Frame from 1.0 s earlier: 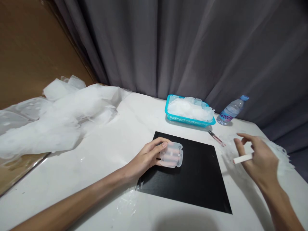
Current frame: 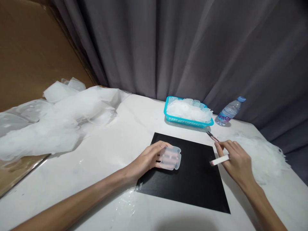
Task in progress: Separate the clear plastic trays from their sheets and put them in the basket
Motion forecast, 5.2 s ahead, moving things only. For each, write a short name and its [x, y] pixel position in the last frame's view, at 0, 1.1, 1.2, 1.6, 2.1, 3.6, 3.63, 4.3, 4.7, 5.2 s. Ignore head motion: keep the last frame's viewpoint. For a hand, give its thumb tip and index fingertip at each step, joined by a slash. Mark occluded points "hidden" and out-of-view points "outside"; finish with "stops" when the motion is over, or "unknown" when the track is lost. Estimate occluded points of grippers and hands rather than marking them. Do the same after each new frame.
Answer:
small clear plastic tray: [170, 158] [172, 160] [172, 160] [172, 160] [173, 159] [174, 154] [174, 154] [173, 154] [173, 162] [187, 93]
white craft knife: [221, 160] [218, 160] [218, 160] [216, 161] [213, 158] [206, 159] [207, 159] [204, 159] [200, 158] [197, 156]
left hand: [168, 142]/[175, 150] [167, 141]/[176, 149] [166, 141]/[176, 150] [167, 140]/[176, 150] [161, 135]/[177, 149] [157, 135]/[178, 143] [157, 136]/[178, 143] [159, 137]/[178, 144] [168, 148]/[180, 154] [193, 96]/[192, 91]
right hand: [216, 145]/[217, 146] [215, 146]/[215, 148] [215, 146]/[215, 148] [214, 147]/[213, 149] [211, 147]/[211, 150] [206, 149]/[206, 152] [206, 149]/[206, 152] [204, 150]/[204, 151] [201, 149]/[199, 147] [201, 147]/[197, 146]

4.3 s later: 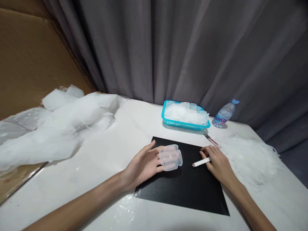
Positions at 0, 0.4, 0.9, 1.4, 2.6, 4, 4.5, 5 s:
small clear plastic tray: [170, 158] [170, 165] [183, 97] hidden hidden hidden hidden hidden
white craft knife: [203, 162] [198, 161] [196, 159] [197, 164] [198, 167] [181, 144] [204, 131] [240, 126]
sheet of clear plastic trays: [61, 99] [61, 99] [61, 99] [61, 99] [51, 98] [160, 140] [178, 143] [193, 143]
left hand: [157, 141]/[176, 147] [166, 152]/[178, 157] [189, 100]/[188, 95] [112, 111]/[106, 102] [66, 97]/[61, 92] [165, 88]/[165, 104] [192, 153]/[185, 121] [175, 118]/[168, 125]
right hand: [202, 152]/[202, 154] [199, 152]/[198, 150] [199, 150]/[196, 149] [198, 153]/[195, 150] [196, 155]/[193, 151] [177, 124]/[170, 127] [200, 119]/[198, 124] [214, 110]/[211, 123]

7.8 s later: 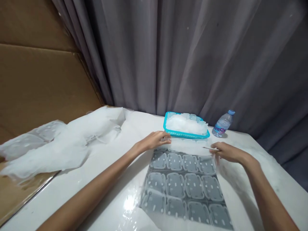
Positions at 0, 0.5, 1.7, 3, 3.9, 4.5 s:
white craft knife: [212, 149] [218, 138] [165, 170] [199, 169] [225, 169] [241, 170]
sheet of clear plastic trays: [183, 186] [185, 189] [180, 196] [182, 194] [183, 191] [182, 189]
left hand: [173, 141]/[171, 141] [166, 181]/[171, 159] [154, 183]/[164, 157] [154, 177]/[164, 151] [153, 171]/[164, 149] [153, 170]/[163, 150]
right hand: [209, 149]/[214, 155] [212, 135]/[209, 139] [150, 172]/[151, 174] [185, 170]/[185, 173] [210, 169]/[210, 173] [224, 171]/[223, 174]

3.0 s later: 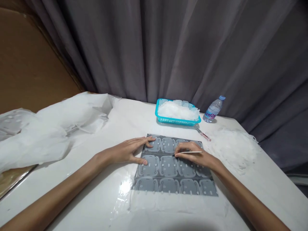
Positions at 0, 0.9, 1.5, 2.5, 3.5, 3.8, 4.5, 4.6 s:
white craft knife: [189, 153] [213, 151] [226, 150] [201, 154] [204, 166] [205, 154] [204, 159] [204, 159]
left hand: [146, 164]/[155, 139] [144, 159]/[155, 137] [144, 158]/[154, 138] [155, 151]/[147, 148] [199, 149]/[192, 152] [189, 142]/[183, 147] [202, 149]/[201, 152] [200, 142]/[200, 145]
right hand: [176, 155]/[176, 157] [199, 152]/[199, 155] [212, 152]/[210, 155] [205, 155]/[203, 155] [199, 149]/[195, 153] [201, 146]/[198, 149] [198, 147]/[194, 153] [197, 147]/[193, 152]

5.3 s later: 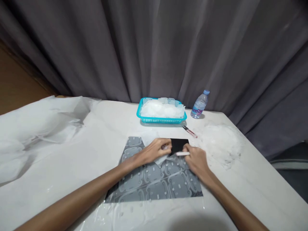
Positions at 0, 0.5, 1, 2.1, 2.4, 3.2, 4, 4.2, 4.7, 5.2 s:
white craft knife: [183, 153] [186, 155] [173, 165] [173, 163] [170, 160] [192, 153] [181, 143] [185, 140] [184, 148] [183, 143]
left hand: [171, 148]/[167, 152] [173, 141]/[174, 128] [167, 167]/[166, 152] [164, 159]/[163, 159] [165, 155]/[164, 159] [164, 151]/[162, 148] stops
right hand: [188, 149]/[185, 152] [188, 147]/[185, 146] [171, 161]/[168, 159] [174, 159]/[171, 159] [172, 155]/[170, 157] [186, 146]/[176, 144] [170, 146]/[172, 149] [176, 142]/[177, 145] [172, 154]/[172, 156] [171, 148]/[171, 145]

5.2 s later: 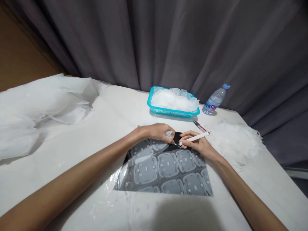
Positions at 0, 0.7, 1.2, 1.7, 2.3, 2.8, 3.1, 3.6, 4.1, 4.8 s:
white craft knife: [196, 138] [196, 136] [197, 136] [196, 136] [195, 138] [195, 137] [195, 138] [194, 141] [198, 142] [180, 153]
right hand: [183, 141]/[181, 139] [183, 141]/[183, 142] [184, 139]/[183, 141] [182, 139]/[182, 141] [182, 141]/[181, 143] [182, 140]/[182, 142] [181, 141]/[182, 144] [181, 142]/[181, 145] [186, 139]/[185, 146] [178, 147]/[176, 143]

